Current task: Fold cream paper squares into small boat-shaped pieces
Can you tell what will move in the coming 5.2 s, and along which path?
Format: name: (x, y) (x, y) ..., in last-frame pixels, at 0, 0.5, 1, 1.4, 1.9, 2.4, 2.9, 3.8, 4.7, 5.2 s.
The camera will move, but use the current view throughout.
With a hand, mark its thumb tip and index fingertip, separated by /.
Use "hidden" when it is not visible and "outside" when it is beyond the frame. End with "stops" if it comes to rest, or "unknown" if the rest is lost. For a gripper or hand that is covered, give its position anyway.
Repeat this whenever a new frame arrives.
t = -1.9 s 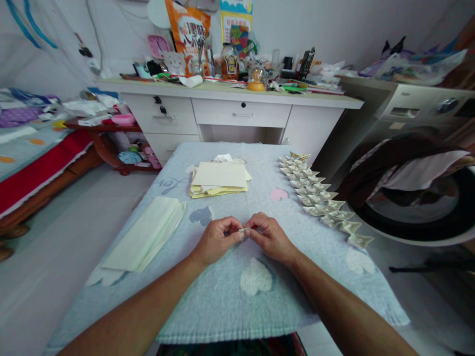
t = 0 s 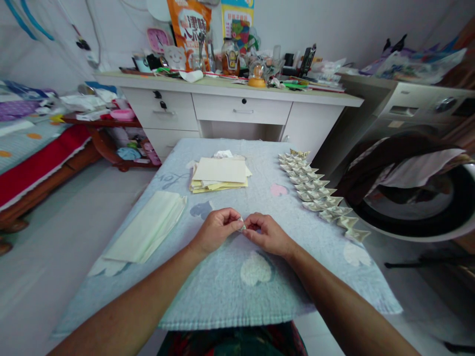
small cream paper boat: (243, 225) (244, 229) (242, 227) (242, 227) (246, 222) (244, 218) stops
left hand: (244, 223)/(241, 225) (246, 224)/(243, 229) (245, 220)/(242, 228) (243, 219)/(240, 226) (238, 222)/(242, 207) (239, 221)/(244, 216) (242, 221)/(243, 214) (235, 209)/(240, 213) (237, 209)/(239, 217) (243, 220)/(241, 222)
right hand: (243, 232)/(245, 235) (243, 229)/(249, 238) (242, 226)/(247, 236) (243, 228)/(245, 236) (250, 224)/(258, 232) (248, 222)/(248, 218) (247, 224)/(250, 220) (254, 216)/(254, 216) (246, 222)/(244, 221) (246, 223)/(243, 225)

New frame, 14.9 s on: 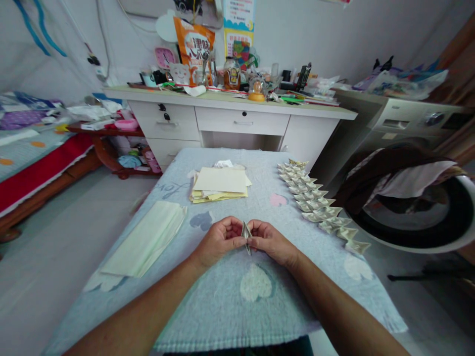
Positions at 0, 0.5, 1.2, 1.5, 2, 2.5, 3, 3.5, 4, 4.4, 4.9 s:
small cream paper boat: (246, 235) (241, 229) (249, 222) (283, 223) (336, 236) stops
left hand: (248, 241)/(243, 232) (244, 233)/(240, 226) (243, 236)/(240, 222) (243, 237)/(240, 223) (244, 238)/(241, 224) (243, 237)/(241, 226) (243, 236)/(241, 227) (230, 221)/(229, 217) (207, 207)/(201, 196) (206, 208)/(198, 191) (207, 208)/(199, 192)
right hand: (247, 242)/(249, 238) (245, 244)/(253, 231) (264, 222)/(262, 224) (301, 220)/(297, 222) (354, 236)/(347, 236) (358, 240)/(346, 232) (305, 225)/(300, 225) (254, 195)/(248, 196) (212, 197)/(208, 192) (207, 196)/(207, 195) (209, 195)/(209, 197)

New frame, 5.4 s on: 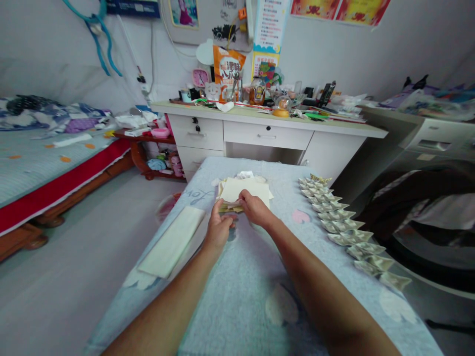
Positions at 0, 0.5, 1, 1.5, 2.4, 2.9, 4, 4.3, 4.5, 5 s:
cream paper sheet with handwriting: hidden (234, 205) (236, 208) (250, 223) (270, 234) (265, 239) (267, 233) (267, 224) (270, 222) (268, 241)
left hand: (232, 218)/(223, 200) (232, 214)/(234, 214) (235, 220)/(237, 220) (250, 241)/(259, 242) (245, 253)/(265, 234) unknown
right hand: (241, 201)/(238, 201) (244, 213)/(239, 205) (260, 208)/(250, 205) (280, 221)/(261, 208) (292, 249)/(279, 240) (285, 247)/(278, 250) (280, 248)/(284, 221) (284, 243)/(278, 238) (286, 242)/(281, 238) (290, 240)/(283, 234)

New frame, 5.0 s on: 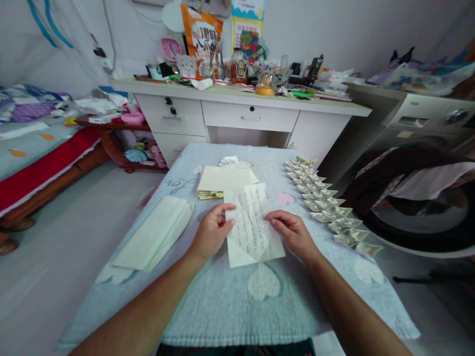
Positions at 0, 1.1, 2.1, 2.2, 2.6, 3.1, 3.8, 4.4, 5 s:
left hand: (236, 221)/(235, 209) (223, 235)/(242, 220) (242, 232)/(247, 218) (242, 233)/(248, 225) (242, 234)/(249, 228) (243, 236)/(249, 226) (243, 235)/(250, 223) (242, 226)/(241, 214) (242, 226)/(242, 221)
right hand: (272, 222)/(266, 216) (267, 239)/(256, 237) (269, 230)/(273, 201) (269, 231)/(273, 202) (270, 231)/(274, 203) (272, 230)/(273, 203) (271, 228)/(273, 205) (271, 229)/(272, 205) (266, 226)/(264, 207)

